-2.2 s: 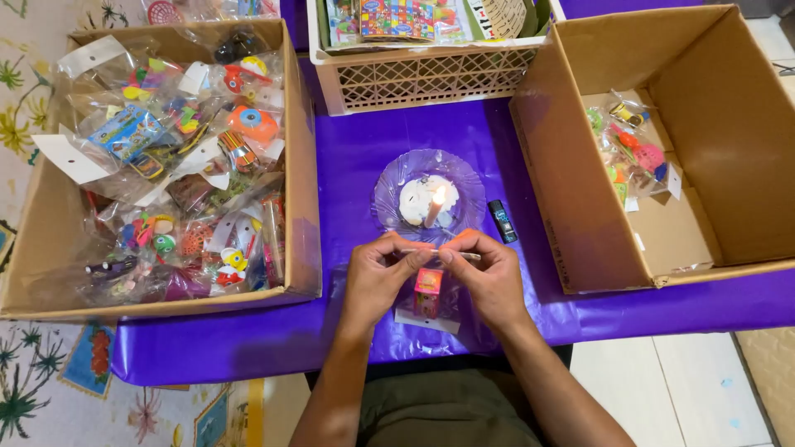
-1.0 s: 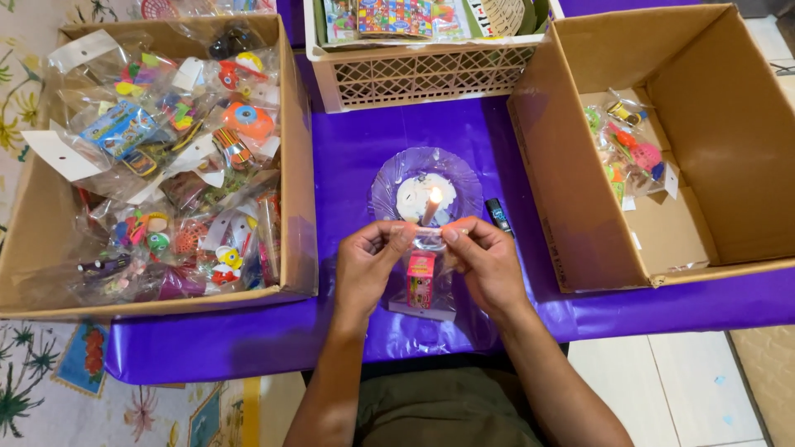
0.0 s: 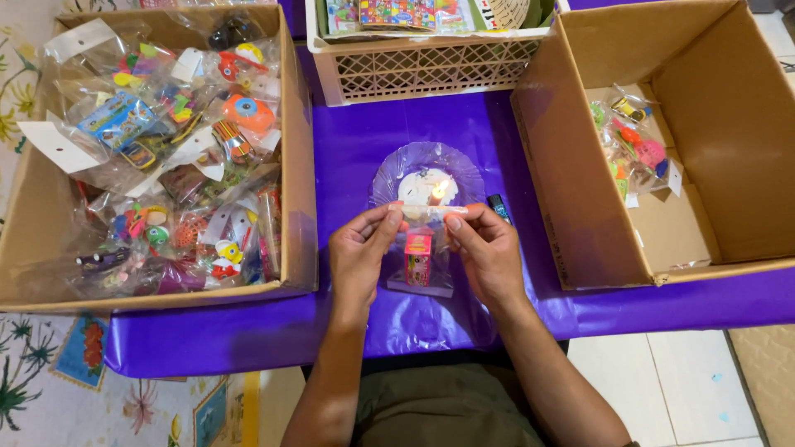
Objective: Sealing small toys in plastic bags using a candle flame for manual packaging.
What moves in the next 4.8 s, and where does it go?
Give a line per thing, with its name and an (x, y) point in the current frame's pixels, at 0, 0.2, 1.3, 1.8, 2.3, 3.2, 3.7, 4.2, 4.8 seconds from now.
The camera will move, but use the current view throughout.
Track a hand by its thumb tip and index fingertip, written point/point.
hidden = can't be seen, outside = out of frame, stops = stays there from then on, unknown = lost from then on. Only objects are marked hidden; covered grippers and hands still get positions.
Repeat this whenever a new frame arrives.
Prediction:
clear bag with pink toy: (420, 253) (417, 255) (407, 244) (405, 245) (427, 240) (454, 241) (460, 245) (446, 237) (423, 233)
left hand: (400, 212)/(398, 204) (398, 212)/(397, 208) (374, 205)/(379, 205) (372, 202)/(377, 205) (398, 196)/(399, 199) (438, 196)/(431, 197) (451, 200)/(442, 204) (434, 193)/(425, 197) (403, 191)/(396, 195)
right hand: (450, 218)/(452, 218) (453, 213)/(452, 215) (445, 199)/(445, 204) (443, 199)/(443, 204) (469, 198)/(468, 202) (503, 208)/(502, 211) (511, 213)/(510, 216) (497, 205)/(494, 213) (469, 198)/(467, 204)

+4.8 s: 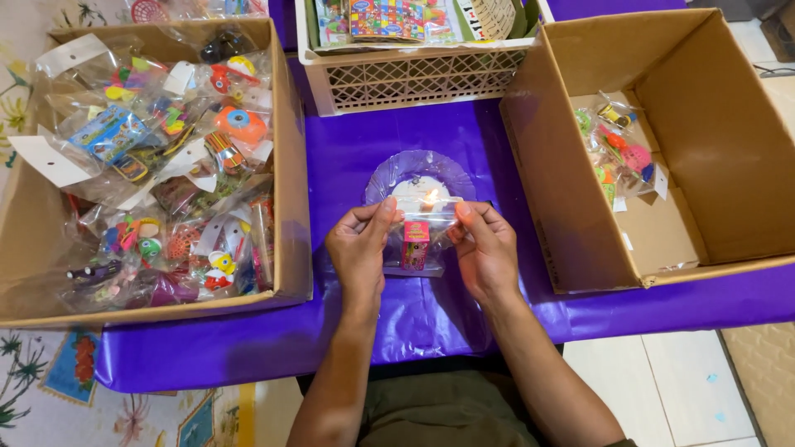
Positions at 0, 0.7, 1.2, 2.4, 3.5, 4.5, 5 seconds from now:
clear bag with pink toy: (416, 241) (416, 243) (442, 247) (416, 256) (428, 301) (412, 290) (425, 298)
left hand: (396, 200)/(389, 204) (394, 201)/(388, 206) (426, 202)/(421, 205) (411, 238)/(399, 215) (428, 283)/(425, 272) (413, 278)/(361, 211) (418, 283)/(374, 218)
right hand: (461, 205)/(459, 211) (461, 206)/(459, 213) (492, 214)/(489, 218) (461, 232)/(459, 237) (433, 286)/(437, 284) (445, 278)/(451, 267) (441, 286)/(441, 276)

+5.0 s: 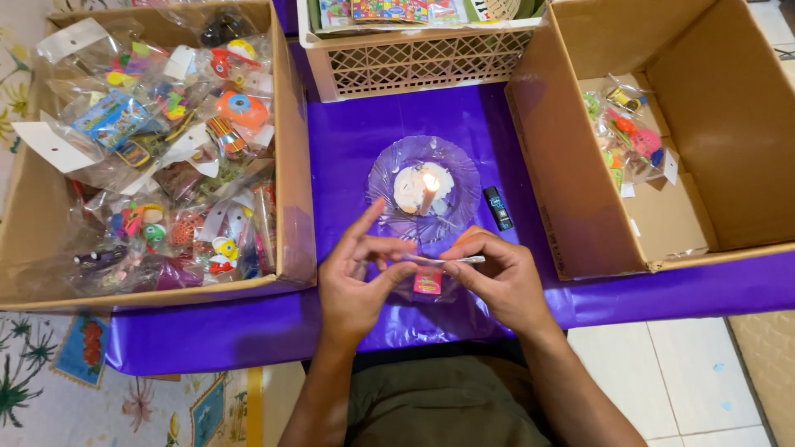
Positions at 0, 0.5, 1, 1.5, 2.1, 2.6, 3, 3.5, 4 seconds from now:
clear bag with pink toy: (427, 279) (420, 266) (430, 273) (420, 269) (411, 260) (406, 264) (415, 275) (417, 268) (413, 253)
left hand: (420, 264)/(376, 199) (411, 262)/(380, 196) (422, 254)/(417, 252) (397, 224)/(402, 228) (391, 219)/(393, 218) (378, 222)/(377, 196) (394, 225)/(386, 202) (400, 222)/(392, 197) (407, 231)/(404, 213)
right hand: (443, 267)/(444, 258) (450, 260)/(452, 252) (439, 275)/(445, 231) (443, 230)/(437, 223) (445, 223)/(443, 221) (427, 223)/(427, 216) (435, 227)/(433, 220) (434, 224)/(442, 207) (436, 226)/(438, 204)

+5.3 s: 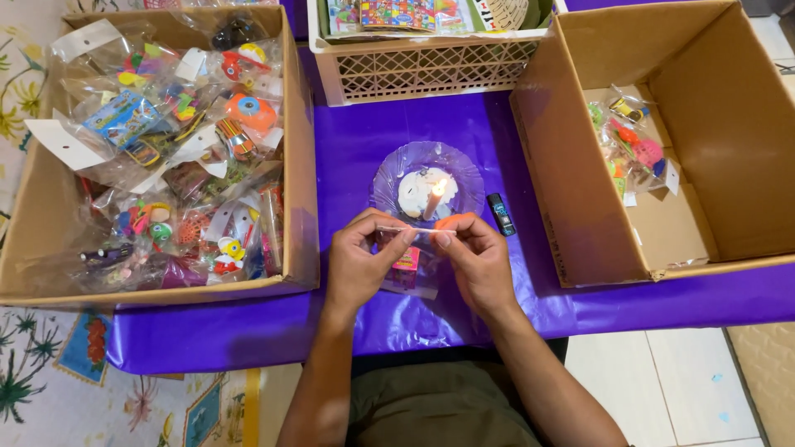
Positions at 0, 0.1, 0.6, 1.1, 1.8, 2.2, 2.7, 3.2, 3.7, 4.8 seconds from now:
clear bag with pink toy: (406, 261) (409, 259) (410, 256) (412, 253) (401, 254) (403, 251) (415, 247) (435, 248) (448, 252) (414, 246)
left hand: (413, 232)/(411, 228) (412, 229)/(409, 228) (404, 214)/(406, 219) (402, 211)/(402, 210) (384, 202)/(385, 213) (385, 199)/(385, 211) (401, 190)/(400, 200) (429, 189)/(424, 196) (450, 194)/(444, 205) (403, 188)/(401, 197)
right hand: (440, 230)/(442, 229) (442, 226)/(441, 227) (439, 225)/(441, 218) (445, 212)/(446, 214) (434, 203)/(438, 210) (436, 199)/(441, 208) (454, 198)/(455, 203) (478, 201)/(479, 207) (497, 207)/(498, 216) (457, 197)/(459, 204)

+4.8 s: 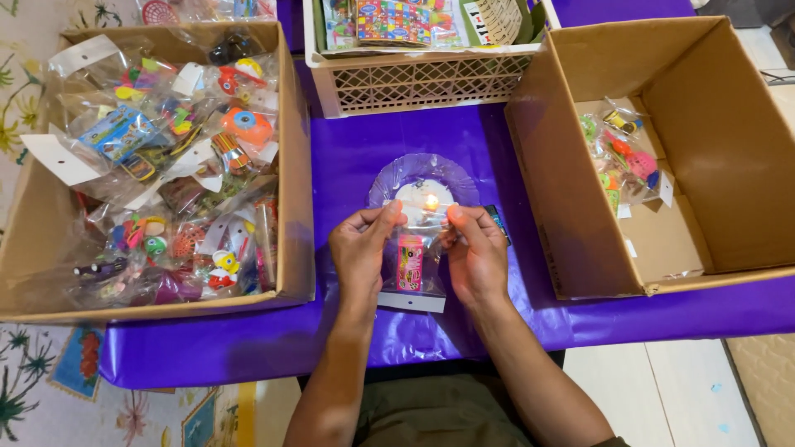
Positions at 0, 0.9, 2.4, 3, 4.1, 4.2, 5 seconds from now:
clear bag with pink toy: (411, 260) (426, 292) (450, 307) (461, 299) (640, 145) (643, 142) (616, 155)
left hand: (399, 202)/(397, 211) (431, 271)/(421, 265) (442, 263)/(441, 266) (456, 277)/(455, 270) (460, 279)/(469, 266) (456, 281)/(466, 266) (174, 236)/(143, 194)
right hand: (454, 210)/(455, 217) (436, 272)/(436, 267) (455, 338)/(453, 294) (472, 311)/(472, 263) (656, 185)/(658, 177) (654, 180)/(670, 194) (280, 316)/(237, 289)

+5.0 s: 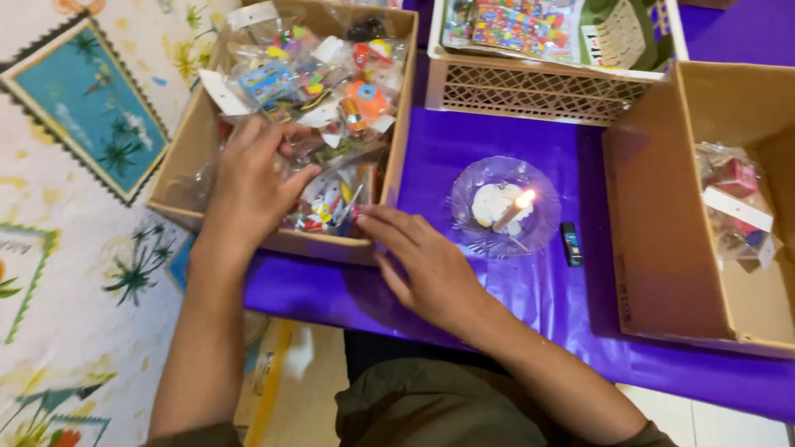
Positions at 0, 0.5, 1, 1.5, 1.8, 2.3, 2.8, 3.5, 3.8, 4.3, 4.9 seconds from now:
clear bag with yellow toy skateboard: (283, 109) (283, 109) (283, 109) (255, 158) (241, 149) (315, 196) (421, 276) (449, 276) (455, 254) (458, 256) (489, 277)
left hand: (311, 172)/(304, 132) (274, 123)/(278, 116) (268, 113)/(259, 102) (268, 158)/(210, 79) (245, 150)/(219, 88) (306, 150)/(327, 138) (423, 230)/(434, 213) (449, 231)/(458, 226) (444, 211)/(446, 206) (453, 223)/(439, 175) (456, 287)/(471, 247)
right hand: (380, 254)/(358, 220) (372, 261)/(346, 228) (385, 265)/(345, 221) (378, 258)/(345, 219) (372, 260)/(342, 218) (373, 241)/(370, 208) (442, 244)/(443, 242) (454, 268)/(461, 249) (469, 272)/(470, 263) (466, 281)/(470, 262) (489, 280)/(495, 261)

